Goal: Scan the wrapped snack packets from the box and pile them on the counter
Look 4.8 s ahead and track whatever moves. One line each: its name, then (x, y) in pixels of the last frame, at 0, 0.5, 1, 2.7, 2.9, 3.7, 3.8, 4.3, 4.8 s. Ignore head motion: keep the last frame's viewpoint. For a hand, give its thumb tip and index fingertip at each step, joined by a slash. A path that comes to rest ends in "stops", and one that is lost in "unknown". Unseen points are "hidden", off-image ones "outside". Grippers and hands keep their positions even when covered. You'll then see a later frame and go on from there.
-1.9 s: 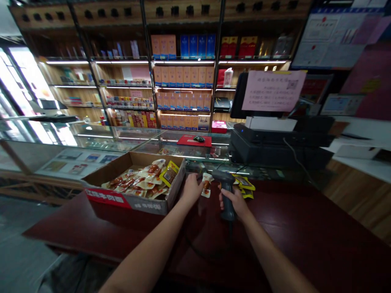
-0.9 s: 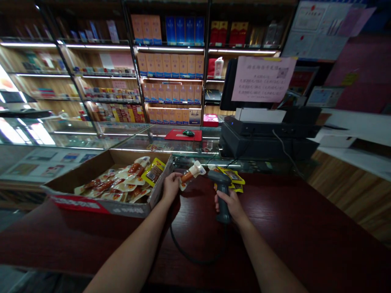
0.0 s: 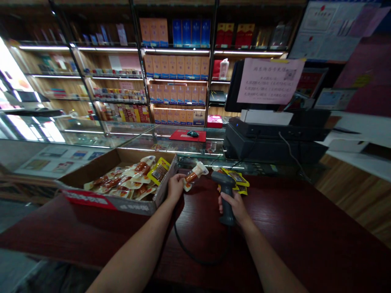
handheld barcode scanner: (225, 195) (209, 191) (183, 189) (230, 197) (230, 197) (228, 196) (226, 195) (189, 184) (183, 186)
white and orange snack packet: (194, 175) (180, 163) (141, 166) hidden hidden hidden hidden hidden hidden
white and orange snack packet: hidden hidden hidden (193, 176) (194, 175) (195, 175) (195, 176) (151, 160) (138, 166)
left hand: (182, 179)/(186, 177) (165, 167)/(170, 164) (135, 166)/(137, 164) (182, 176)/(180, 178) (182, 175)/(180, 178) (184, 176)/(181, 178) (185, 175)/(182, 175) (140, 164)/(139, 160) (130, 167)/(125, 160)
right hand: (221, 192)/(220, 190) (203, 184)/(202, 182) (176, 184)/(178, 183) (224, 194)/(223, 192) (224, 194)/(223, 193) (222, 194)/(222, 193) (221, 193)/(220, 192) (183, 183)/(183, 181) (176, 186)/(178, 184)

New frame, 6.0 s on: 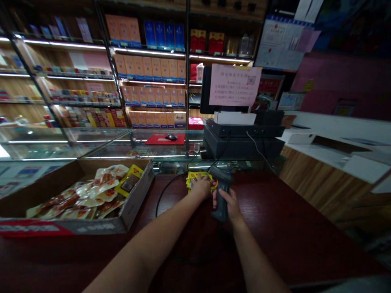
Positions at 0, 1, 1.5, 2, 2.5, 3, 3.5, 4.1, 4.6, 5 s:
handheld barcode scanner: (222, 191) (206, 198) (201, 204) (201, 204) (190, 201) (164, 201) (186, 198) (192, 198) stops
yellow snack packet: (201, 178) (177, 185) (173, 175) (175, 176) (157, 172) (108, 181) (117, 181) stops
yellow snack packet: hidden (167, 196) (167, 196) (167, 196) (167, 196) (167, 196) (167, 196) (168, 181) (163, 172) (164, 174)
left hand: (212, 191)/(214, 182) (169, 185)/(167, 188) (167, 182)/(164, 186) (168, 184)/(166, 186) (150, 177)/(149, 181) (98, 180)/(98, 184) (134, 177)/(135, 177) (167, 190)/(165, 191) (162, 184)/(159, 185) (164, 185)/(160, 185)
right hand: (219, 189)/(217, 188) (201, 199)/(199, 195) (197, 204)/(194, 200) (196, 204)/(194, 202) (184, 202)/(184, 200) (156, 202)/(156, 199) (179, 193)/(179, 191) (186, 198)/(186, 197) (186, 199)/(187, 199) (185, 200)/(187, 201)

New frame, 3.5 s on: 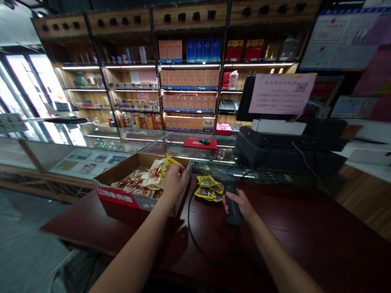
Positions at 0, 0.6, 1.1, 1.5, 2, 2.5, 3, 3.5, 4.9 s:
handheld barcode scanner: (231, 198) (233, 200) (234, 200) (233, 200) (234, 200) (216, 193) (199, 193) (240, 195) (236, 199)
yellow snack packet: (207, 181) (206, 181) (203, 172) (203, 173) (203, 173) (174, 154) (163, 168) stops
yellow snack packet: (206, 193) (206, 193) (206, 193) (206, 193) (206, 193) (206, 193) (206, 193) (214, 186) (209, 185)
left hand: (185, 172)/(185, 172) (203, 189)/(201, 189) (201, 182)/(199, 182) (203, 183)/(200, 182) (203, 182)/(200, 183) (168, 163)/(165, 162) (157, 164)/(154, 160) (218, 187)/(214, 193) (206, 191)/(201, 187)
right hand: (225, 192)/(222, 191) (228, 198)/(226, 198) (229, 199)/(228, 199) (228, 200)/(228, 202) (229, 199)/(228, 200) (210, 192)/(208, 191) (194, 193)/(191, 190) (234, 192)/(233, 194) (230, 196)/(230, 197)

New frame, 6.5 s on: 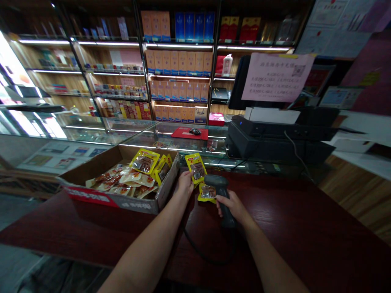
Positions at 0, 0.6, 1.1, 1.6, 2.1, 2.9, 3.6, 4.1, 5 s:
handheld barcode scanner: (222, 197) (216, 191) (187, 187) (220, 186) (218, 193) (216, 193) (213, 197) (214, 197) (198, 191)
yellow snack packet: (196, 168) (189, 154) (147, 161) (147, 161) (147, 161) (147, 161) (147, 161) (147, 161) hidden
yellow snack packet: hidden (187, 180) (191, 179) (193, 177) (194, 180) (201, 178) (190, 170) (190, 170) (147, 152)
left hand: (194, 170)/(192, 171) (182, 155)/(178, 158) (139, 151)/(135, 145) (190, 173)/(190, 169) (189, 176)/(188, 180) (195, 174)/(191, 178) (186, 171)/(184, 174) (186, 171)/(184, 173) (138, 148)/(136, 149)
right hand: (216, 195)/(218, 198) (210, 188)/(210, 192) (180, 185)/(180, 183) (213, 184)/(214, 185) (213, 191)/(214, 196) (211, 191)/(207, 188) (207, 196)/(207, 196) (207, 196)/(207, 197) (190, 182)/(189, 179)

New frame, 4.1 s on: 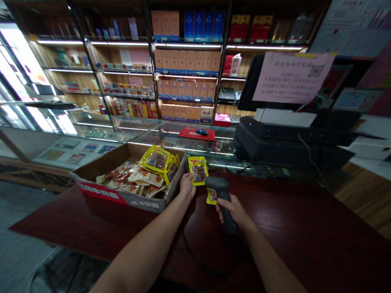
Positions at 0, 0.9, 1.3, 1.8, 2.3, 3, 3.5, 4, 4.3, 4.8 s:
handheld barcode scanner: (224, 199) (209, 193) (215, 192) (238, 195) (230, 199) (231, 201) (231, 202) (231, 199) (222, 193) (209, 193)
yellow snack packet: (198, 170) (156, 151) (156, 160) (156, 160) (156, 160) (156, 160) (156, 160) (156, 160) hidden hidden
yellow snack packet: (211, 196) (211, 196) (211, 196) (217, 193) (215, 190) (201, 171) (201, 172) (204, 172) (160, 146) (158, 153)
left hand: (194, 171)/(191, 173) (147, 147)/(146, 147) (153, 150)/(152, 143) (214, 198)/(205, 190) (212, 188)/(209, 190) (198, 170)/(196, 171) (198, 171)/(196, 174) (200, 171)/(199, 175) (152, 144)/(152, 149) (157, 152)/(153, 145)
right hand: (217, 198)/(216, 199) (202, 184)/(199, 180) (208, 186)/(205, 182) (232, 188)/(230, 188) (223, 193)/(222, 192) (225, 200)/(223, 198) (225, 200)/(223, 198) (227, 196)/(222, 192) (216, 190)/(211, 185) (203, 188)/(199, 183)

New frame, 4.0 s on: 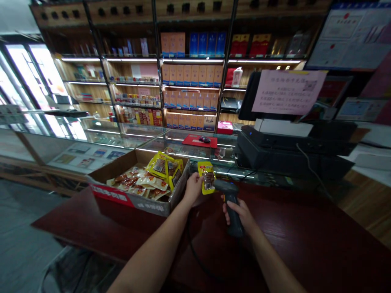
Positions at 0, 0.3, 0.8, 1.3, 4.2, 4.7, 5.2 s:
handheld barcode scanner: (232, 203) (222, 197) (210, 196) (214, 203) (215, 225) (213, 227) (202, 222)
yellow snack packet: (206, 177) (166, 152) (164, 159) (159, 166) (161, 166) (163, 164) (163, 167)
left hand: (203, 176)/(201, 180) (160, 151)/(160, 155) (163, 158)/(161, 152) (171, 171)/(172, 166) unknown
right hand: (227, 201)/(223, 197) (216, 194)/(212, 190) (204, 192)/(201, 188) (208, 199)/(205, 196) (208, 222)/(206, 222) (208, 224)/(205, 221) (196, 221)/(195, 215)

